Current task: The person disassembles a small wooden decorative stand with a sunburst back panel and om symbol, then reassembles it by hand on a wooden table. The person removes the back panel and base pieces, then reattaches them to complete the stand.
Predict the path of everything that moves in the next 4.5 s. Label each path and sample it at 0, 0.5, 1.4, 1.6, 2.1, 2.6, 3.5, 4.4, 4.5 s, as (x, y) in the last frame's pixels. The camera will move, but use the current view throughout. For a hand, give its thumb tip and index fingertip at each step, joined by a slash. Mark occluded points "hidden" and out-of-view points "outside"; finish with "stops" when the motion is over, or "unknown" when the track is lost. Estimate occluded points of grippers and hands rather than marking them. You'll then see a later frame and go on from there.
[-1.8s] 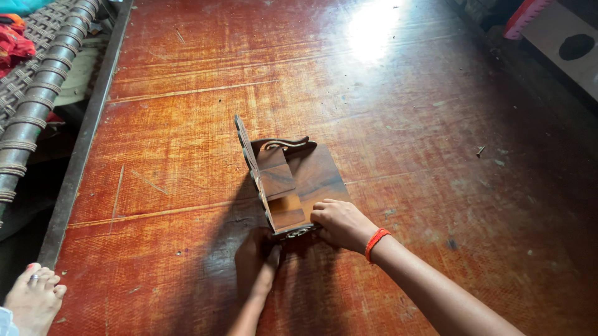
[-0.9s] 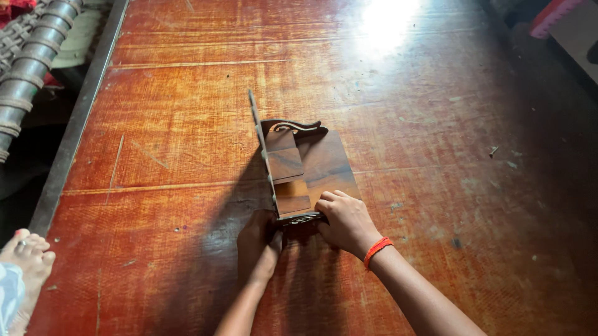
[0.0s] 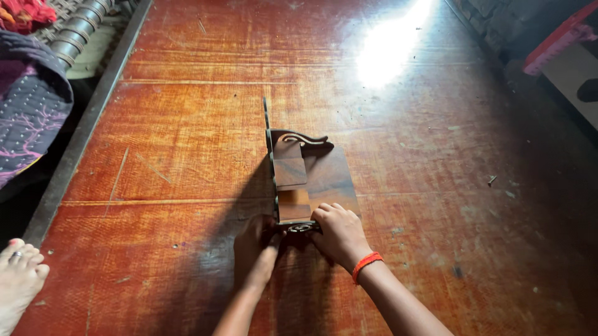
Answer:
carved wooden side panel with spiral cutout: (301, 227) (302, 228) (329, 222) (329, 224) (329, 221) (330, 221) (316, 237) (318, 303) (296, 309)
small orange-brown wooden shelf piece: (294, 205) (294, 205) (314, 197) (316, 198) (312, 197) (310, 196) (293, 194) (294, 198) (294, 198)
small dark brown wooden shelf piece: (291, 173) (291, 172) (303, 171) (306, 173) (303, 169) (301, 169) (285, 163) (291, 168) (291, 168)
left hand: (280, 232)/(271, 224) (282, 232)/(272, 226) (306, 227)/(296, 230) (313, 224)/(300, 231) (306, 214)/(295, 224) (300, 208)/(293, 221) (293, 202)/(293, 221) (295, 286)/(280, 271) (288, 310)/(278, 281)
right hand: (311, 234)/(315, 222) (315, 234)/(316, 223) (302, 244)/(311, 219) (310, 231)/(315, 220) (310, 234)/(324, 210) (307, 229)/(320, 214) (311, 224)/(310, 218) (300, 319)/(301, 312) (304, 326)/(303, 317)

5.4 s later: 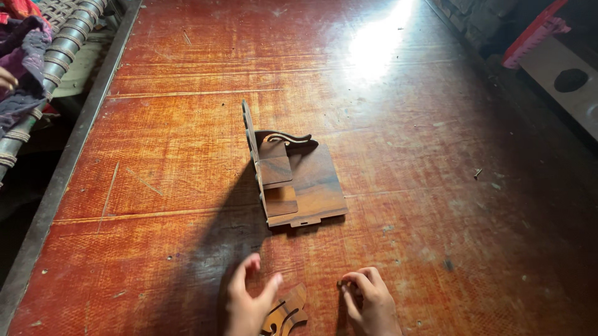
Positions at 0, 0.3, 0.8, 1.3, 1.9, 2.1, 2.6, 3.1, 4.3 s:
wooden stand with sunburst om back panel: (290, 179) (287, 180) (303, 184) (291, 188) stops
left hand: (280, 280)/(261, 264) (272, 223)/(260, 222) (297, 245)/(295, 236) (298, 233)/(293, 222) (308, 229)/(298, 220) (308, 229)/(296, 224) (312, 225)/(298, 225) (308, 226)/(297, 225) (274, 264)/(264, 261)
right hand: (344, 288)/(346, 280) (346, 284)/(349, 269) (313, 254)/(320, 232) (316, 237)/(314, 230) (317, 245)/(317, 236) (317, 244)/(318, 237) (318, 246)/(317, 237) (317, 244)/(316, 236) (326, 238)/(326, 235)

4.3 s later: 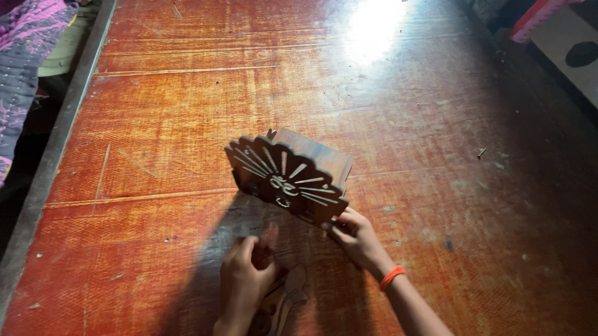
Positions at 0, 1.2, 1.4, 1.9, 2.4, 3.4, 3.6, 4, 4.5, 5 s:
left hand: (272, 253)/(262, 250) (299, 199)/(284, 194) (298, 196)/(286, 193) (298, 193)/(285, 190) (297, 192)/(285, 191) (294, 191)/(282, 195) (295, 188)/(282, 194) (296, 186)/(283, 190) (295, 190)/(281, 192) (291, 223)/(277, 220)
right hand: (325, 226)/(325, 223) (345, 210)/(347, 207) (343, 212)/(345, 208) (339, 214)/(342, 210) stops

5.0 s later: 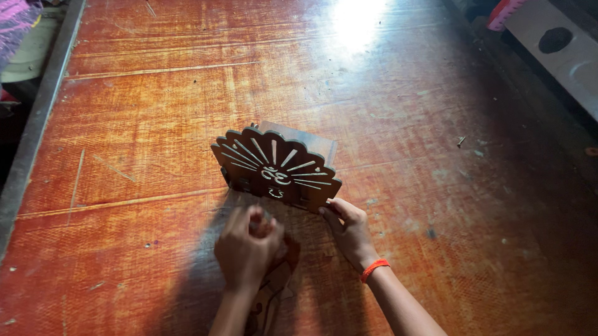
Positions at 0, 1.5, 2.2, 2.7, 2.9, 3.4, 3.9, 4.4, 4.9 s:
wooden stand with sunburst om back panel: (277, 167) (278, 167) (279, 167) (278, 169) (279, 169) (280, 171) (279, 172) (282, 173) (271, 202)
left hand: (275, 219)/(260, 217) (249, 184)/(238, 183) (253, 182)/(239, 183) (250, 182)/(237, 184) (252, 182)/(237, 183) (251, 184)/(237, 185) (237, 184)/(234, 193) (219, 222)/(216, 219) (296, 281)/(254, 232)
right hand: (322, 208)/(323, 202) (321, 210)/(322, 206) (321, 209)/(323, 204) (321, 211)/(323, 207) (321, 211)/(325, 209) (321, 211)/(325, 206) (322, 212)/(325, 206) (324, 213)/(324, 205) (290, 281)/(275, 259)

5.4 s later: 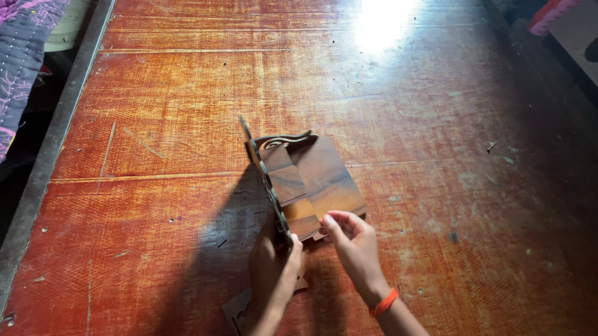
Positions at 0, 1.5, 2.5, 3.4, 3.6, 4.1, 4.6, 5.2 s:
wooden stand with sunburst om back panel: (299, 187) (304, 181) (305, 176) (300, 146) (301, 147) (301, 148) (301, 151) (305, 156)
small orange-brown wooden shelf piece: (301, 217) (304, 244) (312, 312) stops
small dark brown wooden shelf piece: (288, 184) (298, 184) (298, 174) (302, 151) (302, 151) (304, 152) (305, 155) (310, 162)
left hand: (296, 237)/(281, 212) (261, 219)/(259, 213) (274, 194)/(268, 193) (271, 154)/(261, 152) (270, 154)/(262, 150) (271, 156)/(263, 152) (272, 157)/(263, 152) (275, 161)/(270, 156)
right hand: (326, 220)/(322, 217) (306, 245)/(307, 255) (302, 175)/(299, 182) (298, 150)/(300, 156) (299, 149)/(300, 156) (302, 150)/(302, 157) (302, 155)/(300, 163) (304, 161)/(302, 172)

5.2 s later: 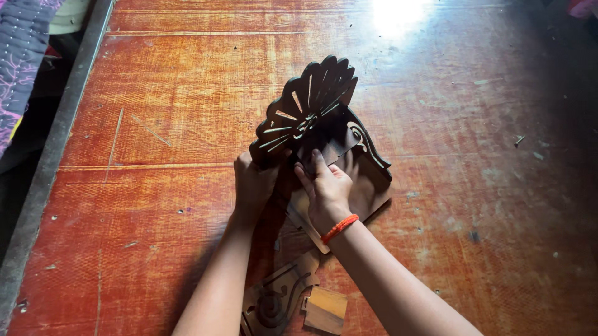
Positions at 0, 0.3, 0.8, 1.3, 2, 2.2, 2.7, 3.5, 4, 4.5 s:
wooden stand with sunburst om back panel: (320, 147) (321, 148) (321, 152) (318, 148) (317, 148) (317, 149) (319, 150) (324, 154) (322, 159) (323, 163)
small dark brown wooden shelf piece: (324, 154) (327, 154) (326, 157) (322, 153) (319, 154) (320, 156) (322, 156) (319, 161) (322, 166) (320, 168)
left hand: (288, 153)/(282, 147) (288, 153)/(281, 147) (290, 156)/(283, 151) (288, 156)/(283, 150) (288, 157)/(284, 150) (288, 157)/(283, 148) (290, 157)/(282, 148) (286, 162)/(283, 156) stops
right hand: (318, 154)/(315, 165) (324, 147)/(322, 160) (322, 155)/(319, 169) (316, 145)/(306, 154) (319, 144)/(315, 143) (319, 144)/(316, 140) (321, 144)/(316, 143) (323, 151)/(334, 149) (321, 155)/(319, 158) (320, 160)/(320, 161)

